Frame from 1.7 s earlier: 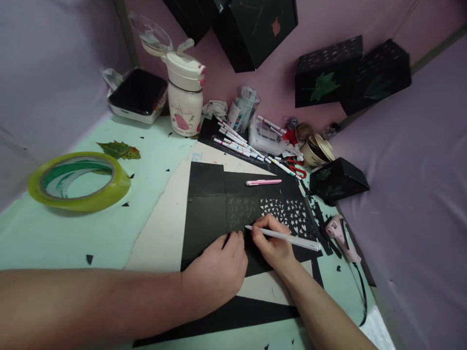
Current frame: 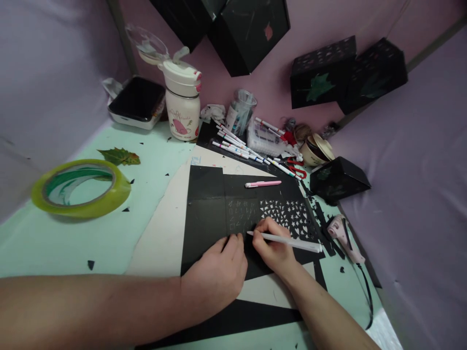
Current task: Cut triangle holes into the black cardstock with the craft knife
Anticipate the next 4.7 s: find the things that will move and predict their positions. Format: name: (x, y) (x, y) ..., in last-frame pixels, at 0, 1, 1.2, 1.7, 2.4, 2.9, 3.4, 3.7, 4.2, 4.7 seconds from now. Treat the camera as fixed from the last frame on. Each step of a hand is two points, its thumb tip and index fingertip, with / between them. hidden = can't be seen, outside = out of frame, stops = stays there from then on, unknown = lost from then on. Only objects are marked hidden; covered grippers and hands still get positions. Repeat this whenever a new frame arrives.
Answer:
white pen-style craft knife: (285, 241) (295, 237) (295, 237) (297, 237) (290, 240) (302, 249) (289, 244) (316, 241) (285, 235) (281, 243)
left hand: (243, 264)/(244, 247) (245, 266)/(245, 244) (246, 267)/(247, 243) (245, 267)/(246, 246) (244, 273)/(244, 252) (241, 272)/(244, 252) (240, 273)/(243, 253) (238, 275)/(244, 254) (239, 274)/(244, 253) (241, 273)/(245, 253)
right hand: (255, 231)/(261, 240) (265, 225)/(268, 229) (264, 224)/(268, 230) (267, 220)/(266, 224) (260, 229)/(264, 234) (269, 230)/(275, 238) (258, 229)/(265, 239) (277, 223)/(279, 227) (258, 227)/(259, 235) (255, 230)/(262, 243)

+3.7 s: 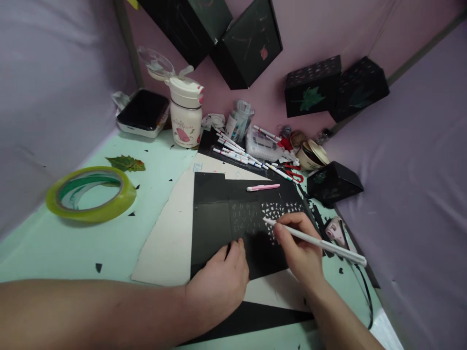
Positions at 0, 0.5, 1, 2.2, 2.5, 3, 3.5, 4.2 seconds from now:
white pen-style craft knife: (312, 240) (283, 236) (281, 244) (280, 245) (282, 246) (281, 248) (282, 249) (320, 252)
right hand: (276, 225)/(278, 228) (258, 229)/(259, 237) (255, 233)/(263, 244) (254, 233)/(261, 244) (256, 235)/(264, 245) (254, 237)/(260, 246) (254, 236)/(261, 246) (290, 228)/(289, 226)

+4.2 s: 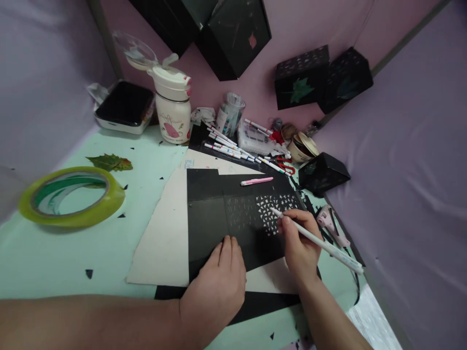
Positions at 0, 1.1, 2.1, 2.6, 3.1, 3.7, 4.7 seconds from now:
white pen-style craft knife: (314, 239) (269, 235) (270, 239) (269, 239) (274, 239) (302, 239) (295, 239)
left hand: (243, 273)/(241, 250) (243, 277)/(239, 249) (243, 276)/(239, 248) (243, 276)/(239, 249) (243, 277)/(239, 249) (244, 288)/(239, 251) (255, 300)/(254, 248)
right hand: (285, 218)/(284, 217) (244, 228)/(250, 239) (243, 231)/(252, 241) (242, 229)/(249, 240) (247, 229)/(255, 239) (272, 226)/(272, 225) (272, 230)/(273, 236)

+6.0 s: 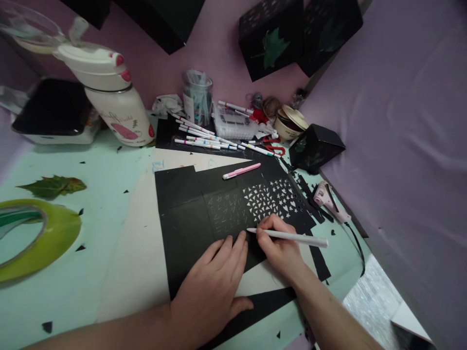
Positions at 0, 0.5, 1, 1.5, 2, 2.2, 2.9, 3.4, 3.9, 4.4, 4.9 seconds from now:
white pen-style craft knife: (287, 236) (290, 236) (295, 233) (288, 234) (290, 234) (289, 233) (305, 231) (305, 229) (297, 226) (310, 227) (310, 220)
right hand: (258, 229)/(264, 239) (261, 227)/(267, 238) (265, 225)/(268, 234) (261, 225)/(264, 235) (263, 227)/(268, 237) (263, 227)/(268, 237) (279, 218)/(280, 228) (275, 217)/(274, 222) (271, 215)/(268, 215) (279, 219)/(275, 219) (282, 220)/(276, 219)

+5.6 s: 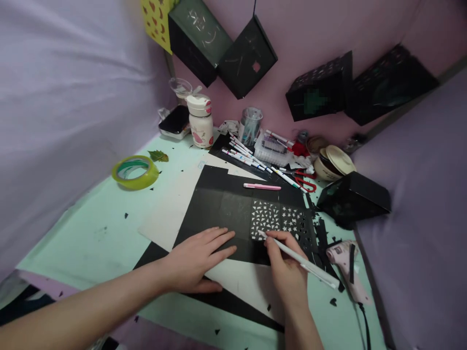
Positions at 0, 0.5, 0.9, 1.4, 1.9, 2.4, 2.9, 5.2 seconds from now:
white pen-style craft knife: (297, 258) (271, 249) (270, 239) (265, 246) (266, 247) (266, 248) (265, 249) (250, 233)
left hand: (219, 288)/(236, 249) (224, 282)/(235, 245) (224, 276)/(233, 244) stops
right hand: (268, 237)/(265, 237) (259, 230)/(254, 225) (249, 229)/(249, 233) (245, 230)/(244, 235) (246, 229)/(246, 235) (245, 231)/(244, 237) (244, 232)/(244, 240) outside

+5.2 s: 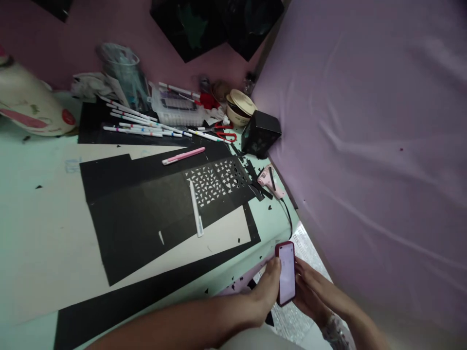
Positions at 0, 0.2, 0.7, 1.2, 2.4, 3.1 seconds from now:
smartphone in a red case: (286, 273) (290, 273) (293, 240) (282, 231) stops
right hand: (300, 269)/(287, 258) (306, 280)/(290, 252) (317, 272)/(299, 255) (300, 269)/(287, 247) (296, 274)/(285, 251) (297, 268)/(285, 250)

